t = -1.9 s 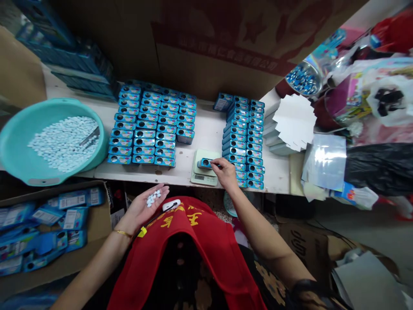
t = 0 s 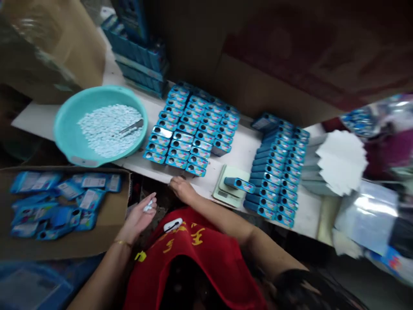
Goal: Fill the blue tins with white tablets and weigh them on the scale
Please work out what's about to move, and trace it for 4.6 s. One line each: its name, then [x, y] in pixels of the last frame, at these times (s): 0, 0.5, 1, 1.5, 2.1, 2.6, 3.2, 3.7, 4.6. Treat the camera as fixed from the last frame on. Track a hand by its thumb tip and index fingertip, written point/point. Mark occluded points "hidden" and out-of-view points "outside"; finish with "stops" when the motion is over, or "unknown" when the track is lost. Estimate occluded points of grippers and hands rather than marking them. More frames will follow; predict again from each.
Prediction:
handful of white tablets: [149, 206] [201, 199] [203, 214] [212, 210] [205, 210] [217, 206] [214, 206] [211, 211] [213, 209]
left hand: [154, 200]/[156, 194] [204, 192]/[209, 190] [208, 205]/[213, 206] [214, 202]/[220, 202] [211, 200]/[219, 201] [221, 196]/[229, 198] [219, 195]/[228, 197] [215, 200]/[220, 203] [217, 198]/[224, 200]
right hand: [175, 186]/[171, 188] [239, 197]/[236, 188] [212, 219]/[210, 219] [251, 187]/[246, 181] [211, 218]/[208, 215] [234, 206]/[229, 202] [226, 212]/[220, 206] [213, 214]/[209, 209] [259, 185]/[252, 182]

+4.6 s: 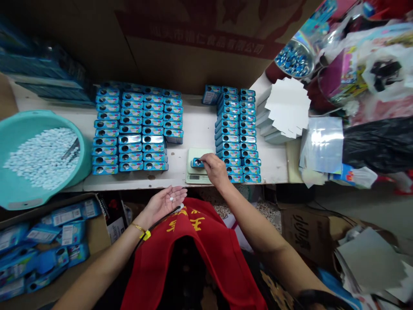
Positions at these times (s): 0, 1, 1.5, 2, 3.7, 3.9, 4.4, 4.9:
blue tin: [201, 163] [201, 163] [201, 163] [196, 161] [174, 142] stops
blue tin: [232, 179] [232, 179] [232, 179] [232, 179] [229, 179] [220, 181] [202, 163] [203, 162]
handful of white tablets: [172, 199] [162, 194] hidden hidden hidden hidden hidden hidden
handful of white tablets: hidden hidden hidden hidden [38, 163] [96, 176] [149, 193] [168, 203]
left hand: [173, 188]/[181, 186] [162, 185]/[169, 182] [166, 183]/[177, 182] [137, 193]/[145, 188] [49, 157]/[49, 160] [101, 169]/[98, 167] [152, 186]/[154, 183] [172, 192]/[174, 192]
right hand: [205, 161]/[199, 161] [204, 168]/[203, 159] [196, 176]/[191, 174] [197, 165]/[195, 156] [233, 184]/[228, 181] [227, 184]/[221, 180] [205, 169]/[201, 163] [175, 201]/[172, 199]

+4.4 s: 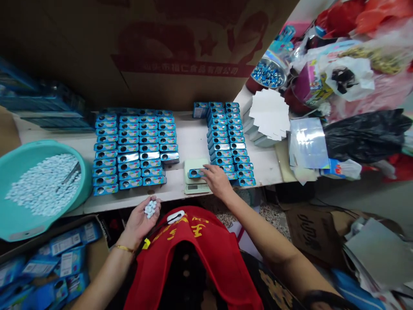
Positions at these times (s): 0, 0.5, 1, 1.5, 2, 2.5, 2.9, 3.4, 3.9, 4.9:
blue tin: [198, 173] [199, 173] [199, 173] [199, 173] [199, 173] [199, 173] [199, 173] [199, 173] [199, 173] [170, 165]
handful of white tablets: [150, 208] [169, 216] [171, 214] [180, 191] [174, 206] [168, 214] [174, 208] [174, 207] [170, 213] [154, 213]
left hand: [153, 201]/[155, 198] [172, 204]/[174, 204] [175, 203]/[177, 202] [182, 183]/[187, 181] [175, 195]/[179, 194] [172, 203]/[175, 203] [176, 199]/[179, 198] [175, 199]/[180, 195] [175, 204]/[177, 201] [155, 206]/[160, 200]
right hand: [201, 179]/[197, 173] [175, 214]/[172, 212] [178, 215]/[176, 213] [196, 179]/[192, 180] [185, 199]/[180, 195] [176, 215]/[172, 213] [181, 204]/[180, 203] [187, 198]/[183, 194] [181, 213]/[174, 211] [182, 171]/[178, 163]

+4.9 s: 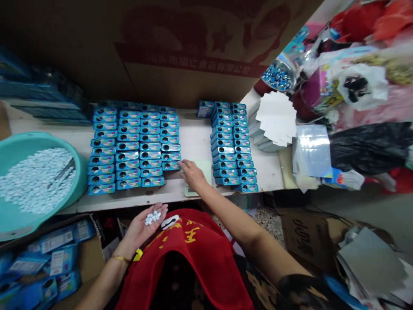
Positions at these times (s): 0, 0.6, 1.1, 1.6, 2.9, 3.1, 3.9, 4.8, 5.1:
blue tin: [228, 181] [221, 187] [205, 178] [205, 178] [205, 178] [205, 178] [185, 178] [173, 178] [173, 178]
blue tin: [226, 173] [226, 173] [226, 173] [226, 173] [226, 173] [226, 173] [226, 173] [211, 181] [196, 182]
handful of white tablets: [153, 217] [161, 215] [168, 213] [165, 219] [170, 203] [168, 205] [156, 214] [159, 220] [162, 222]
left hand: [154, 209]/[160, 202] [164, 204]/[169, 202] [169, 202]/[175, 199] [169, 207]/[172, 207] [173, 194]/[177, 190] [170, 198]/[173, 194] [160, 203]/[163, 204] [161, 208]/[166, 210] [166, 209]/[171, 209]
right hand: [184, 173]/[181, 164] [227, 191]/[222, 188] [181, 208]/[176, 201] [172, 219]/[168, 216] [217, 176]/[213, 174] [219, 176]/[215, 175] [189, 183]/[186, 173] [220, 188]/[213, 185] [203, 189]/[194, 186]

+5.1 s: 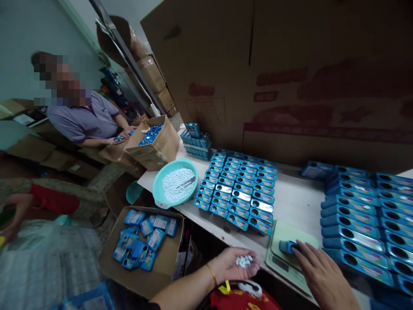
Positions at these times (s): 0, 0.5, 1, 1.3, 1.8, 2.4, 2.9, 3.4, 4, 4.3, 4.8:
blue tin: [294, 248] [303, 251] stops
handful of white tablets: [243, 261] [250, 264] [248, 263] [253, 263] [256, 268] [250, 263] [251, 263] [250, 264] [253, 265] stops
left hand: [251, 251]/[256, 255] [255, 246]/[255, 256] [255, 243]/[254, 255] [259, 245]/[260, 256] [258, 246]/[263, 258] [254, 254]/[262, 261] [254, 253]/[260, 258] [253, 256]/[259, 259] [257, 257]/[263, 260] [261, 256]/[264, 261] [261, 260]/[266, 262]
right hand: [304, 263]/[289, 251] [260, 269]/[249, 262] [259, 266]/[247, 258] [260, 269]/[252, 260] [262, 266]/[254, 261] [314, 263]/[313, 256] [309, 248]/[303, 242] [315, 257]/[309, 248] [309, 256]/[300, 246] [262, 274]/[255, 265] [264, 275]/[259, 268]

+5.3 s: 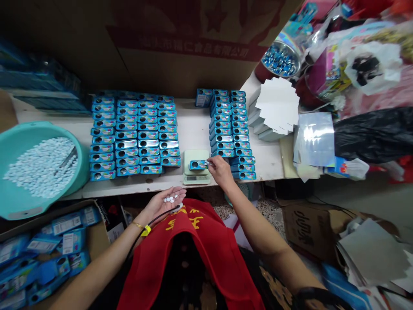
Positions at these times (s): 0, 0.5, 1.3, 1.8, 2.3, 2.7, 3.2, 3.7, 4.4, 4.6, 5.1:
blue tin: [199, 165] [199, 165] [199, 165] [199, 165] [199, 165] [198, 165] [188, 109] [182, 104] stops
blue tin: [203, 97] [203, 97] [203, 97] [203, 97] [203, 97] [203, 97] [203, 97] [201, 97] [197, 161] stops
handful of white tablets: [170, 199] [170, 199] [168, 199] [168, 199] [166, 200] [162, 198] [148, 204] [149, 211] [164, 192] [167, 194] hidden
left hand: [173, 189]/[180, 187] [173, 190]/[179, 187] [170, 191]/[176, 188] [170, 190]/[176, 188] [168, 191]/[174, 189] [165, 190]/[170, 187] [149, 195]/[153, 190] [148, 202]/[148, 197] [164, 183]/[169, 179] [167, 183]/[174, 181] [164, 189]/[176, 190]
right hand: [209, 165]/[205, 162] [203, 165]/[198, 163] [213, 166]/[210, 164] [204, 166]/[204, 163] [202, 166]/[202, 163] [197, 169]/[196, 161] [189, 110]/[187, 104] [203, 95]/[200, 88] [200, 165]/[195, 156] [185, 185]/[179, 176] [168, 205]/[161, 203]

